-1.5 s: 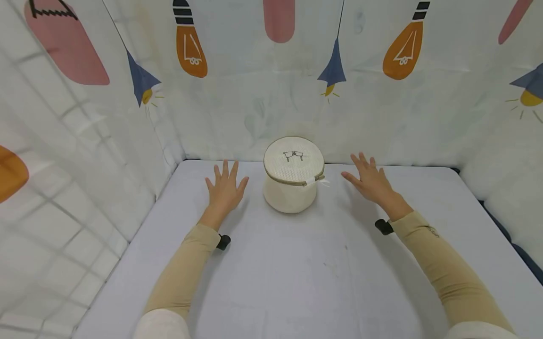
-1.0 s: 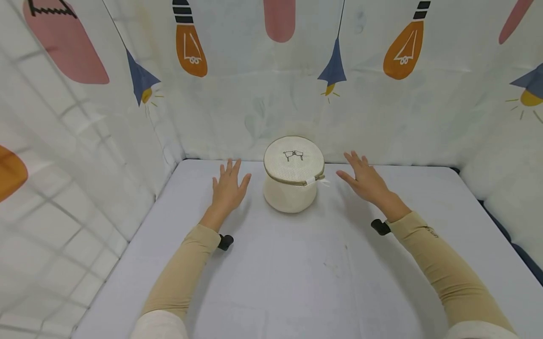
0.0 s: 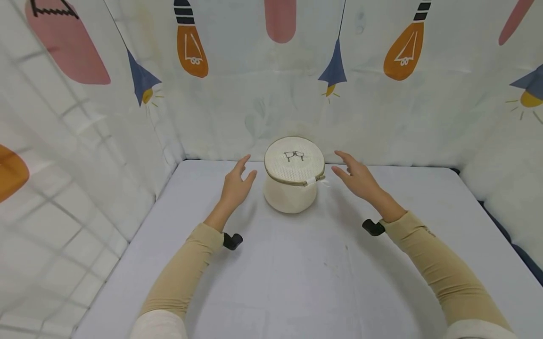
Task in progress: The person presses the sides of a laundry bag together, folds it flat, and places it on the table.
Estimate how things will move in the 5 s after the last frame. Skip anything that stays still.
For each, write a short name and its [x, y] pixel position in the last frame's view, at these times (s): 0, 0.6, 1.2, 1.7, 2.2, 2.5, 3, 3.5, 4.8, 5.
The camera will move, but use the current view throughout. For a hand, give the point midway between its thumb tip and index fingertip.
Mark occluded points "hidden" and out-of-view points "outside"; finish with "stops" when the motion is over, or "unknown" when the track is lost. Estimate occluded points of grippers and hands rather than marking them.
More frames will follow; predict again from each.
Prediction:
left hand: [243, 163] [247, 162] [251, 162] [254, 160] [257, 162] [256, 163] [254, 163] [252, 164] [253, 169] [253, 170]
right hand: [328, 160] [323, 161] [319, 161] [314, 161] [314, 160] [312, 160] [310, 161] [309, 163] [307, 168] [307, 169]

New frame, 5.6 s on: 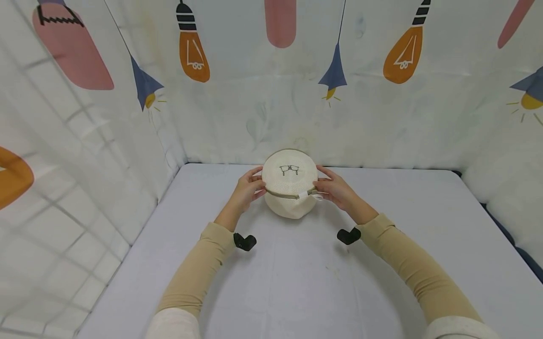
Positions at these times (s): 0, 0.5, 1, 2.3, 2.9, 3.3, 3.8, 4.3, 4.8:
cream round mesh laundry bag: [289, 182] [290, 183] [290, 185] [291, 190] [291, 192] stops
left hand: [255, 174] [256, 177] [257, 179] [258, 185] [258, 188] [258, 190] stops
right hand: [308, 174] [308, 177] [308, 180] [307, 187] [307, 189] [307, 190] stops

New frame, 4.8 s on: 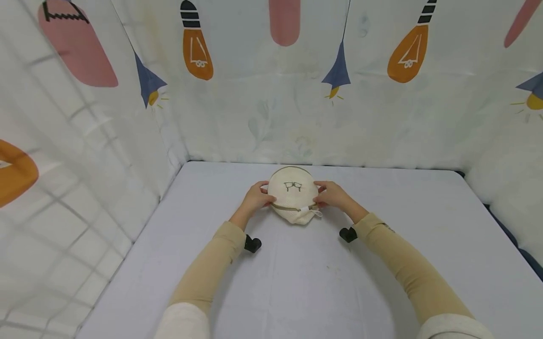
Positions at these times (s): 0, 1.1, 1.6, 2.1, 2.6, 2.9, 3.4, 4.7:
left hand: [263, 191] [264, 192] [262, 188] [269, 189] [278, 193] [279, 195] unknown
right hand: [307, 192] [307, 193] [305, 191] [300, 191] [294, 194] [293, 196] stops

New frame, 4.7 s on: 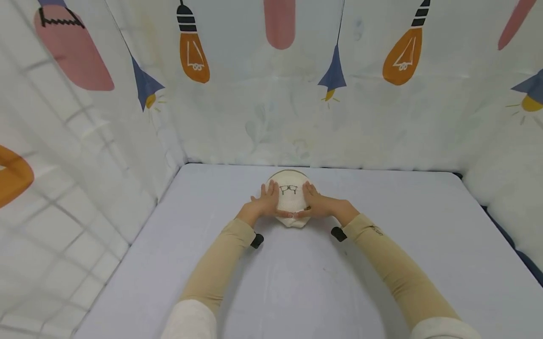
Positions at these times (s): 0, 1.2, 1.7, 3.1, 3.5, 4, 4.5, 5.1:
right hand: [292, 200] [289, 200] [281, 194] [290, 196] [288, 195] [291, 196] [294, 204] [295, 205]

